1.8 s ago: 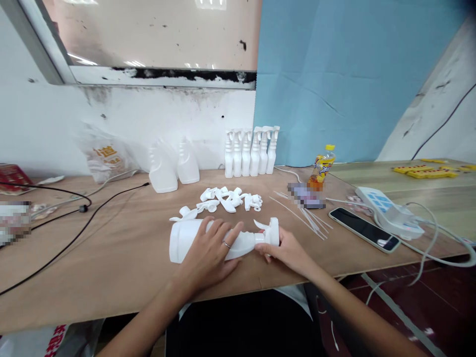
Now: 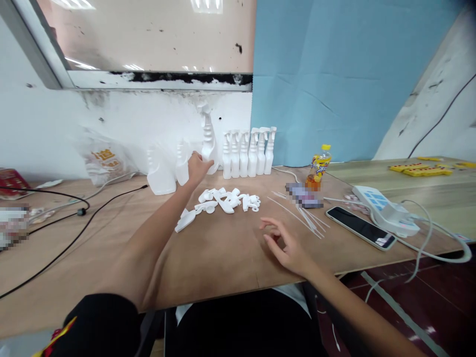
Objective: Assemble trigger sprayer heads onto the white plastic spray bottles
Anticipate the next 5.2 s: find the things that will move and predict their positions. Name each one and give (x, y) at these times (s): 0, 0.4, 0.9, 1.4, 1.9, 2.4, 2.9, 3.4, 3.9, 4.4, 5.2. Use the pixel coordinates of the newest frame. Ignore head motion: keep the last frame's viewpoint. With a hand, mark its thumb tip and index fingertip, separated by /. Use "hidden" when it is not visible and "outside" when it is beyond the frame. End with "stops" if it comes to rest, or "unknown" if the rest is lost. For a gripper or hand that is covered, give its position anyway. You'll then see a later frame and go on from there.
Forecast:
white spray bottle with trigger head: (209, 147) (215, 158) stops
white trigger sprayer head: (184, 219) (184, 219) (185, 218) (186, 216) (222, 254) (231, 255) (233, 258) (234, 257) (233, 259) (232, 260) (231, 264)
thin translucent dip tube: hidden hidden hidden hidden hidden hidden hidden hidden hidden (299, 218) (290, 229)
small white ring gasket: hidden hidden hidden hidden (254, 235) (255, 237) (237, 249) hidden hidden hidden hidden
left hand: (217, 163)/(208, 160) (227, 170)/(217, 166) (226, 171)/(221, 168) (197, 220)/(195, 212) (224, 258)/(228, 248) (237, 266)/(239, 242) (239, 268)/(243, 252) (238, 268)/(245, 259) (236, 269)/(241, 257) (236, 269)/(242, 248) (240, 275)/(245, 252)
right hand: (273, 237)/(267, 222) (269, 243)/(260, 227) (266, 247)/(256, 231) (264, 230)/(261, 215) (265, 237)/(259, 238) (259, 239)/(258, 241) (251, 269)/(243, 253) (249, 266)/(245, 264) (279, 229)/(273, 219) (307, 219)/(304, 224) (295, 234)/(299, 239)

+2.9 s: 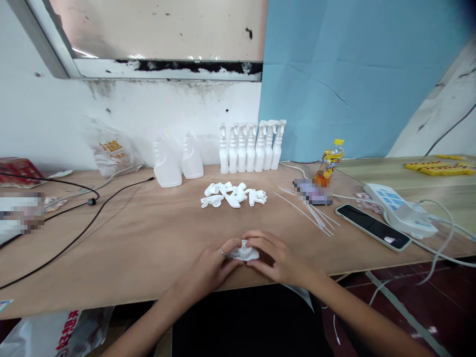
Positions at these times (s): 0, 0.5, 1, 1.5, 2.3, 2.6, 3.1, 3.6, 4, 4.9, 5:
thin translucent dip tube: hidden hidden hidden (307, 215) (298, 225) (279, 193) (276, 192) (265, 197) (256, 194) (259, 204) (269, 200)
left hand: (245, 262)/(250, 246) (244, 262)/(252, 253) (243, 263)/(248, 251) (243, 263)/(249, 243) (247, 269)/(252, 247) (252, 269)/(255, 247) (252, 269)/(255, 251) (254, 271)/(253, 256) (254, 269)/(251, 259) stops
right hand: (258, 264)/(250, 247) (256, 260)/(252, 258) (287, 225)/(280, 215) (315, 216)/(312, 221) (302, 230)/(307, 236) (280, 222)/(273, 220) (262, 217)/(268, 237) (257, 223)/(263, 243) (253, 228)/(261, 248) (244, 247)/(249, 257) (247, 245)/(249, 253)

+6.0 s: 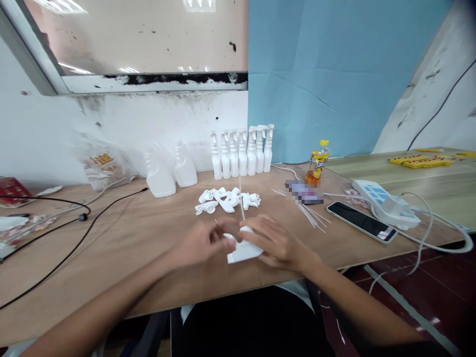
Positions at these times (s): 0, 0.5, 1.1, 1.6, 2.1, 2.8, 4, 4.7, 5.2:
white plastic bottle: (160, 177) (161, 173) (184, 188) (202, 197) (195, 195) (212, 209) (220, 221) (219, 224) (215, 223)
white trigger sprayer head: (243, 248) (308, 189) (331, 182) (315, 186) (334, 186) (289, 194) (272, 211) (272, 210) (269, 215)
thin translucent dip tube: (242, 203) (264, 192) (283, 176) (265, 191) (269, 179) (264, 198) hidden hidden hidden
left hand: (234, 227)/(235, 221) (177, 177)/(155, 169) (198, 198)/(193, 177) (208, 207)/(209, 185) (204, 206)/(205, 185) (216, 222)/(224, 199) (229, 238)/(241, 215) (254, 243)/(254, 205) (255, 231)/(257, 208)
right hand: (261, 246)/(242, 236) (307, 197)/(302, 186) (338, 187)/(323, 180) (322, 189)/(309, 184) (342, 190)/(330, 183) (288, 202)/(287, 194) (268, 224)/(271, 201) (265, 219)/(273, 221) (262, 226)/(262, 218)

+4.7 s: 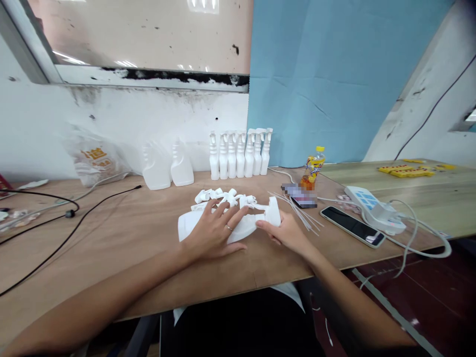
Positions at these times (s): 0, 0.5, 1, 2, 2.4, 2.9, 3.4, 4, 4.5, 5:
white trigger sprayer head: (269, 213) (266, 218) (263, 224) (264, 226) (264, 218) (264, 225) (263, 226) (264, 219) (262, 219) (266, 201)
left hand: (251, 245)/(252, 208) (252, 234)/(255, 211) (252, 235)/(254, 209) (251, 238)/(254, 211) (250, 230)/(250, 209) (250, 235)/(255, 207) (249, 237)/(254, 210) (251, 231)/(252, 203) (249, 232)/(253, 205) (255, 227)/(254, 190)
right hand: (262, 222)/(270, 224) (259, 229)/(259, 221) (275, 214)/(269, 209) (273, 216)/(269, 213) (267, 221)/(263, 212) (275, 213)/(270, 208) (275, 214)/(270, 213) (271, 221)/(276, 206) (272, 221)/(275, 216) (272, 212)/(271, 201)

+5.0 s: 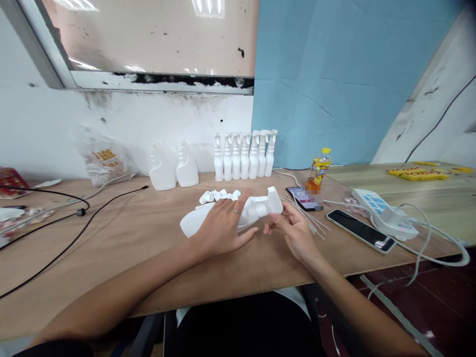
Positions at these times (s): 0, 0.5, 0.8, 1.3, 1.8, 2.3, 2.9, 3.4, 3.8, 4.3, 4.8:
white plastic bottle: (219, 218) (236, 228) (231, 224) (278, 166) (272, 167) stops
white trigger sprayer head: (271, 202) (288, 188) (271, 194) (294, 134) (278, 139) stops
white trigger sprayer head: (248, 203) (248, 203) (248, 203) (248, 203) (248, 203) (246, 206) (242, 232) (242, 248) stops
left hand: (259, 229)/(258, 192) (231, 238)/(230, 216) (240, 250)/(247, 236) (252, 269)/(255, 258) (254, 271)/(256, 258) (253, 271)/(257, 258) (245, 258)/(240, 224) (244, 257)/(245, 238) (238, 252)/(242, 239) (237, 252)/(242, 240) (240, 252)/(248, 236)
right hand: (277, 214)/(275, 203) (294, 204)/(289, 194) (259, 244)/(254, 218) (282, 168)/(290, 160) (275, 167)/(287, 162) (263, 207)/(255, 203) (250, 227)/(251, 227) (251, 238)/(245, 237) (260, 211)/(258, 210) (259, 208)/(255, 209) (257, 252)/(245, 240)

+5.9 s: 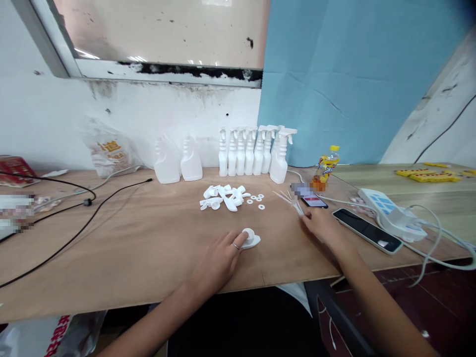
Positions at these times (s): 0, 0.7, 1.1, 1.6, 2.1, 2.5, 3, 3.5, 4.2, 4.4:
white plastic bottle: (191, 163) (191, 163) (191, 163) (191, 163) (191, 163) (191, 163) (191, 163) (193, 161) (201, 184) (199, 185)
white trigger sprayer head: (249, 239) (249, 239) (249, 239) (249, 239) (247, 239) (251, 240) (257, 236) (314, 197) (333, 193) (333, 195)
thin translucent dip tube: (296, 204) (282, 204) (280, 203) (261, 189) (255, 196) (252, 193) (251, 196) (267, 190) (272, 183) (269, 186)
left hand: (245, 248)/(255, 237) (246, 249)/(253, 230) (246, 248)/(253, 229) (246, 248)/(254, 228) (246, 247)/(252, 233) (247, 251)/(252, 230) (239, 222)/(239, 206) (207, 155)/(186, 147) (211, 195)/(212, 172) (210, 197)/(211, 173)
right hand: (308, 216)/(310, 222) (262, 221)/(260, 229) (260, 220)/(259, 228) (254, 226)/(257, 231) (251, 229)/(257, 235) (286, 208)/(284, 212) (278, 237)/(259, 229) (313, 203)/(313, 194) (339, 198)/(329, 197) (337, 199)/(329, 196)

